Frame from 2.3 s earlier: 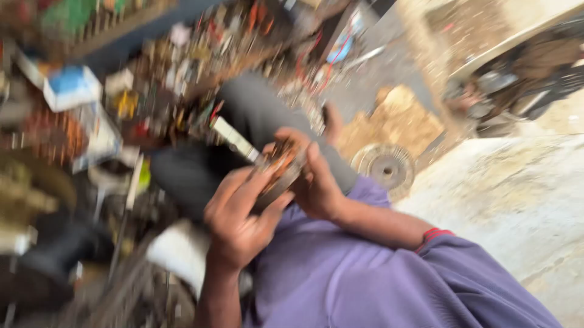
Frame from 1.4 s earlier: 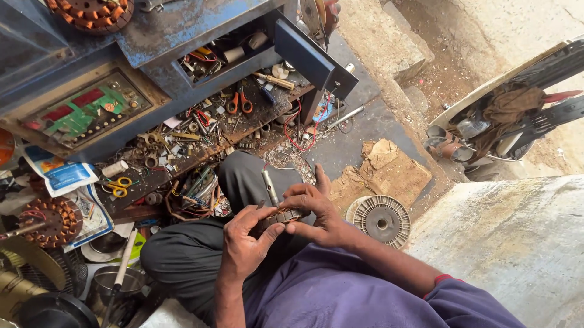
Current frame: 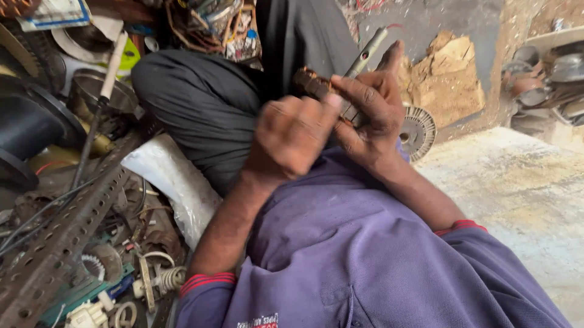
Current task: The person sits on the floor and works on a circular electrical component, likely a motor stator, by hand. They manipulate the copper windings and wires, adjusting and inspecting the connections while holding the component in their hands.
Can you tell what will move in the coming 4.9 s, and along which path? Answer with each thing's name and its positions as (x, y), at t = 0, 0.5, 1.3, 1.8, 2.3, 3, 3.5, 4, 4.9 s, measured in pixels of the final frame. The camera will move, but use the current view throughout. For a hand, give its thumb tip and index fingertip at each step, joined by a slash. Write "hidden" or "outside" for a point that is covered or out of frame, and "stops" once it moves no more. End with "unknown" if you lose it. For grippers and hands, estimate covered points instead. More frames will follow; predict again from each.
copper-wound stator with metal shaft: (330, 96) (329, 85) (341, 88) (335, 90) (332, 95) (343, 86) (337, 119) (385, 67) (347, 83)
left hand: (325, 98)/(333, 76) (328, 105)/(338, 85) (317, 101)/(324, 72) (330, 108)/(340, 86) (329, 113)/(337, 88) (198, 18)/(198, 10) outside outside (330, 96)/(336, 68)
right hand: (327, 107)/(338, 76) (330, 100)/(340, 64) (330, 104)/(351, 70) (333, 103)/(350, 73) (332, 105)/(346, 76) (335, 100)/(355, 68) (321, 131)/(333, 102) (372, 85)/(399, 47) (340, 97)/(358, 64)

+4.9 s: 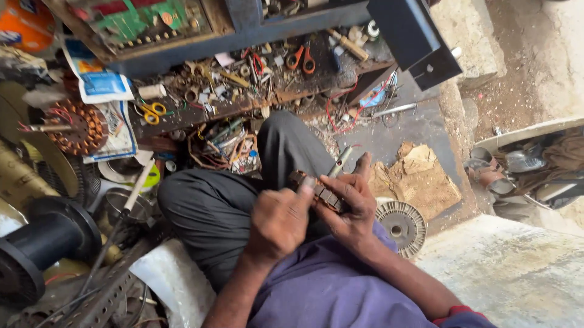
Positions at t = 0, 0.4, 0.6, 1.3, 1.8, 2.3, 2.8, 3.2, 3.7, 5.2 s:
copper-wound stator with metal shaft: (319, 191) (321, 187) (318, 187) (321, 190) (324, 190) (324, 191) (326, 185) (326, 184) (329, 195) (359, 206)
left hand: (307, 202)/(308, 183) (311, 208)/(313, 191) (311, 211)/(315, 188) (310, 202)/(320, 177) (301, 191)/(304, 169) (318, 200)/(323, 183) (309, 199)/(313, 176) (314, 197)/(322, 177) (244, 205)/(247, 194) (348, 215)/(363, 208)
right hand: (318, 200)/(326, 177) (318, 199)/(327, 175) (320, 197)/(325, 174) (318, 197)/(325, 175) (317, 199)/(326, 177) (320, 198)/(326, 176) (322, 199)/(329, 175) (323, 197)/(326, 173) (328, 209)/(328, 181) (350, 225)/(345, 199)

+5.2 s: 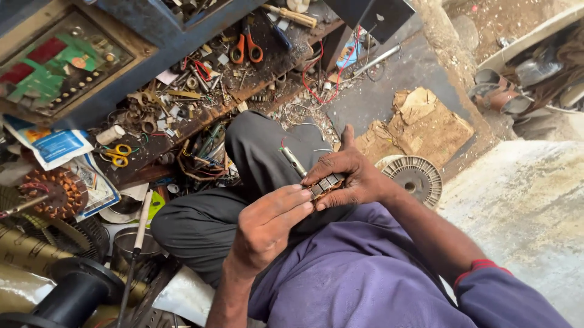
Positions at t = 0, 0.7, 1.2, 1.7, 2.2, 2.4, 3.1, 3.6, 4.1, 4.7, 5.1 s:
copper-wound stator with metal shaft: (319, 189) (322, 186) (314, 188) (311, 175) (311, 173) (313, 166) (304, 170) (299, 165) (298, 162) (296, 166) (287, 172)
small thin metal blade: hidden hidden hidden hidden hidden hidden (272, 181) hidden hidden (253, 173) (260, 182)
left hand: (304, 206)/(314, 196) (300, 206)/(310, 189) (285, 202)/(296, 185) (296, 193)/(302, 176) (283, 189)/(295, 172) (288, 187)/(302, 171) (274, 192)/(285, 173) (261, 181)/(270, 161) (268, 176)/(277, 159) (252, 181)/(254, 169) (257, 185)/(258, 174)
right hand: (321, 207)/(309, 183) (319, 208)/(313, 181) (326, 195)/(319, 173) (312, 190)/(303, 168) (313, 187)/(311, 164) (315, 182)/(311, 159) (315, 180)/(313, 158) (311, 169)/(309, 145) (305, 173)/(303, 149) (302, 181)/(301, 155) (298, 179)/(293, 155)

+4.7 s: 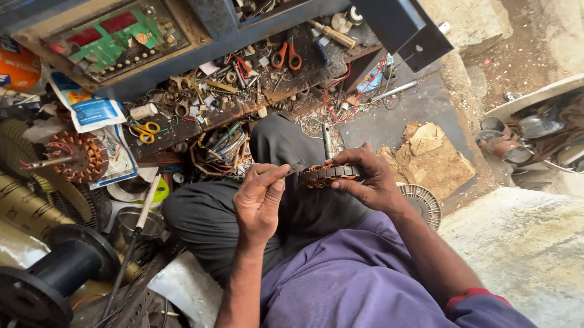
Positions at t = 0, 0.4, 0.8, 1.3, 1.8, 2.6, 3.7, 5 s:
copper-wound stator with metal shaft: (329, 175) (323, 179) (323, 172) (322, 180) (318, 182) (314, 189) (315, 185) (318, 189)
small thin metal blade: (294, 172) (300, 182) (301, 184) (303, 187) (305, 190) (287, 187) hidden hidden
left hand: (291, 180)/(297, 169) (295, 184)/(300, 173) (250, 185)/(252, 174) (306, 186)/(304, 180) (300, 191)/(297, 188) (287, 187)/(285, 182) (292, 168)/(289, 157) (320, 194)/(321, 188)
right hand: (333, 190)/(336, 165) (328, 188)/(328, 164) (327, 184)/(327, 161) (313, 196)/(315, 172) (314, 196)/(317, 171) (317, 195)/(315, 180) (327, 192)/(323, 174) (326, 190)/(325, 176)

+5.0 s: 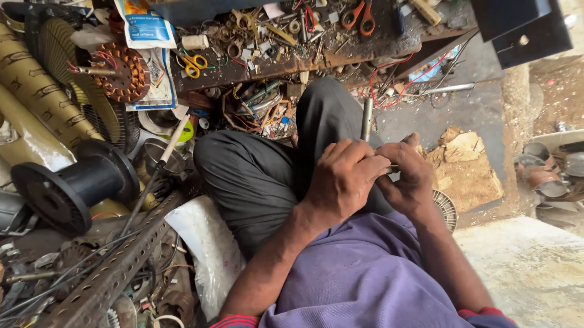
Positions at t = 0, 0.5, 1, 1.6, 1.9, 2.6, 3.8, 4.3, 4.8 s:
copper-wound stator with metal shaft: (370, 166) (372, 163) (385, 164) (383, 167) (382, 162) (373, 164) stops
left hand: (375, 171)/(381, 165) (358, 159)/(361, 154) (389, 172)/(396, 162) (377, 161)/(384, 155) (374, 163)/(383, 159) (368, 169)/(377, 162) (351, 175)/(367, 169) (355, 165)/(362, 159) (357, 163)/(364, 158)
right hand: (374, 169)/(378, 154) (373, 169)/(378, 155) (375, 174)/(382, 154) (376, 171)/(377, 158) (377, 170)/(378, 149) (372, 173)/(374, 157) (367, 172)/(366, 156) (367, 166)/(370, 150) (365, 166)/(371, 151)

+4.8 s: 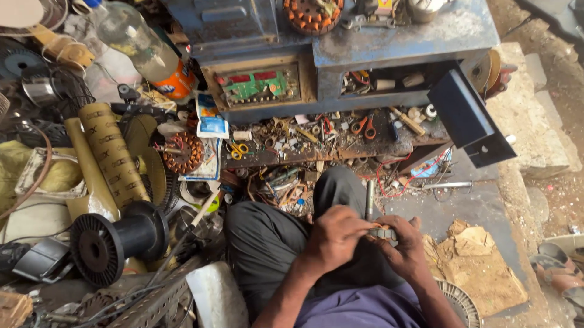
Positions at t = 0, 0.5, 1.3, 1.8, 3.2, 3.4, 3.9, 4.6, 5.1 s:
left hand: (364, 230)/(369, 225) (368, 232)/(375, 229) (364, 223)/(367, 219) (368, 230)/(375, 226) (375, 234)/(383, 228) (362, 223)/(366, 217) (370, 230)/(381, 226) (344, 209)/(346, 207) (344, 213)/(346, 209)
right hand: (373, 238)/(378, 225) (372, 238)/(375, 222) (373, 233)/(377, 216) (371, 237)/(377, 222) (377, 238)/(379, 222) (371, 237)/(379, 222) (373, 238)/(374, 221) (369, 253)/(378, 214) (412, 215)/(368, 198)

